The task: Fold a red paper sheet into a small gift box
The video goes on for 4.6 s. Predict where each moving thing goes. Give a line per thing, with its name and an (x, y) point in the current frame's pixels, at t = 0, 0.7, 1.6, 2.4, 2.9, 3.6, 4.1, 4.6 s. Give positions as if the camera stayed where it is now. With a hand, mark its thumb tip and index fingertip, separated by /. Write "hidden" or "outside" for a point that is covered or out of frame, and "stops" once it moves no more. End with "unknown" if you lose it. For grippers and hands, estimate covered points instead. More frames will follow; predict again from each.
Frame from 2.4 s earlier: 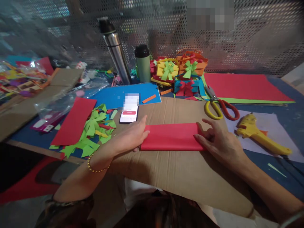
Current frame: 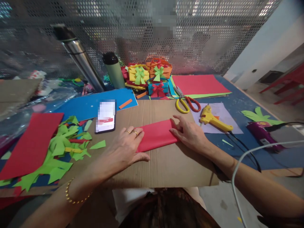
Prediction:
left hand: (151, 158)/(145, 135) (148, 155)/(150, 133) (150, 146)/(151, 134) (149, 148)/(150, 136) (149, 148)/(150, 135) (167, 160)/(157, 139) (150, 175)/(132, 150) (155, 149)/(154, 150)
right hand: (172, 129)/(172, 117) (172, 128)/(172, 118) (184, 152)/(182, 145) (165, 169)/(156, 152) (192, 152)/(184, 145) (167, 171)/(152, 148) (167, 169)/(153, 149) (166, 172)/(152, 149)

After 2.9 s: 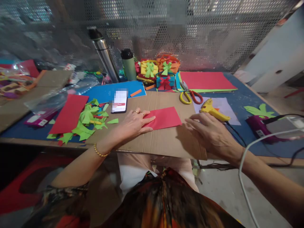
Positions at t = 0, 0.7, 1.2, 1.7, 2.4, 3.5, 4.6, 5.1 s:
left hand: (152, 128)/(154, 119) (166, 139)/(159, 123) (151, 148)/(138, 129) (156, 128)/(156, 130) (160, 125)/(155, 127) (160, 125)/(155, 125) (170, 136)/(164, 131) (134, 131)/(131, 134)
right hand: (186, 130)/(181, 126) (165, 145)/(155, 126) (165, 144)/(155, 127) (164, 145)/(154, 128) (176, 126)/(180, 130) (184, 120)/(185, 125) (180, 135)/(178, 134) (181, 135)/(177, 133)

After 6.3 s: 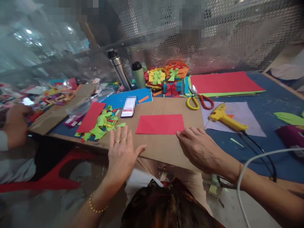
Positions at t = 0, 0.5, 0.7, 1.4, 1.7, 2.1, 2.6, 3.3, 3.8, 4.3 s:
left hand: (149, 145)/(135, 128) (162, 153)/(150, 130) (154, 150)/(142, 131) (168, 136)/(169, 135) (171, 132)/(165, 133) (170, 132)/(165, 133) (159, 133)/(155, 133) (138, 129)/(140, 130) (155, 139)/(160, 132) (154, 139)/(159, 132)
right hand: (182, 142)/(179, 140) (182, 142)/(179, 139) (183, 142)/(179, 139) (180, 143)/(178, 146) (179, 139)/(176, 141) (179, 142)/(178, 144) (179, 143)/(180, 145) (180, 141)/(178, 144) (167, 139)/(164, 138) (183, 136)/(176, 139)

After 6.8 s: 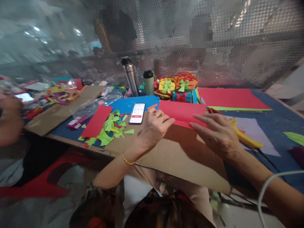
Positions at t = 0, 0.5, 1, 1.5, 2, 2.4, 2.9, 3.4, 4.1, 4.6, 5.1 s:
red paper sheet: (181, 115) (183, 139) (182, 128) (179, 127) stops
left hand: (169, 121)/(174, 122) (164, 145)/(169, 139) (164, 138)/(166, 138) (164, 130)/(161, 131) (163, 131)/(163, 130) (163, 131)/(163, 129) (163, 131)/(162, 128) (161, 133)/(157, 127) (164, 134)/(170, 136) (169, 139)/(170, 133) (169, 138)/(169, 131)
right hand: (197, 131)/(188, 128) (197, 149)/(187, 148) (200, 143)/(194, 142) (196, 138)/(200, 141) (196, 139)/(199, 131) (197, 139)/(200, 129) (197, 138)/(202, 126) (196, 137)/(202, 128) (197, 138)/(201, 131) stops

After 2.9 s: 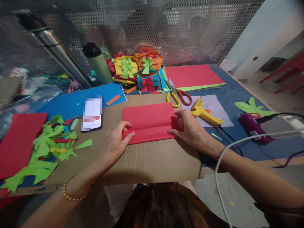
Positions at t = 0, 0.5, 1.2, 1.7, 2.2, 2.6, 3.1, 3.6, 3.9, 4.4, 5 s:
left hand: (131, 131)/(130, 128) (131, 134)/(124, 128) (133, 136)/(141, 135) (140, 141)/(140, 133) (139, 140)/(139, 131) (139, 140)/(139, 131) (139, 140)/(139, 130) (139, 139)/(138, 130) (138, 139)/(139, 131) (143, 143)/(144, 131) (147, 150)/(149, 133)
right hand: (170, 129)/(173, 115) (169, 128)/(173, 117) (170, 128)/(173, 121) (170, 129)/(173, 122) (170, 129)/(173, 123) (169, 130)/(173, 123) (170, 130)/(173, 123) (169, 130)/(172, 122) (169, 130)/(173, 122) (169, 130)/(173, 122) (164, 136)/(161, 133)

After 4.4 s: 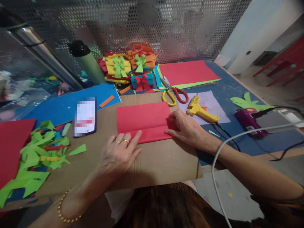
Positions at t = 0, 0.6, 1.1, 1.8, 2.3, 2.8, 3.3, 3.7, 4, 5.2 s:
left hand: (140, 145)/(141, 132) (145, 152)/(146, 134) (153, 168)/(140, 138) (154, 168)/(140, 141) (153, 166)/(142, 140) (149, 165)/(144, 140) (150, 164)/(145, 140) (154, 155)/(144, 144) (157, 138)/(147, 138) (121, 144)/(115, 150)
right hand: (166, 130)/(170, 121) (161, 137)/(159, 133) (153, 163)/(148, 143) (154, 162)/(150, 143) (153, 161)/(148, 142) (163, 158)/(166, 150) (174, 142)/(174, 141) (163, 137)/(166, 137) stops

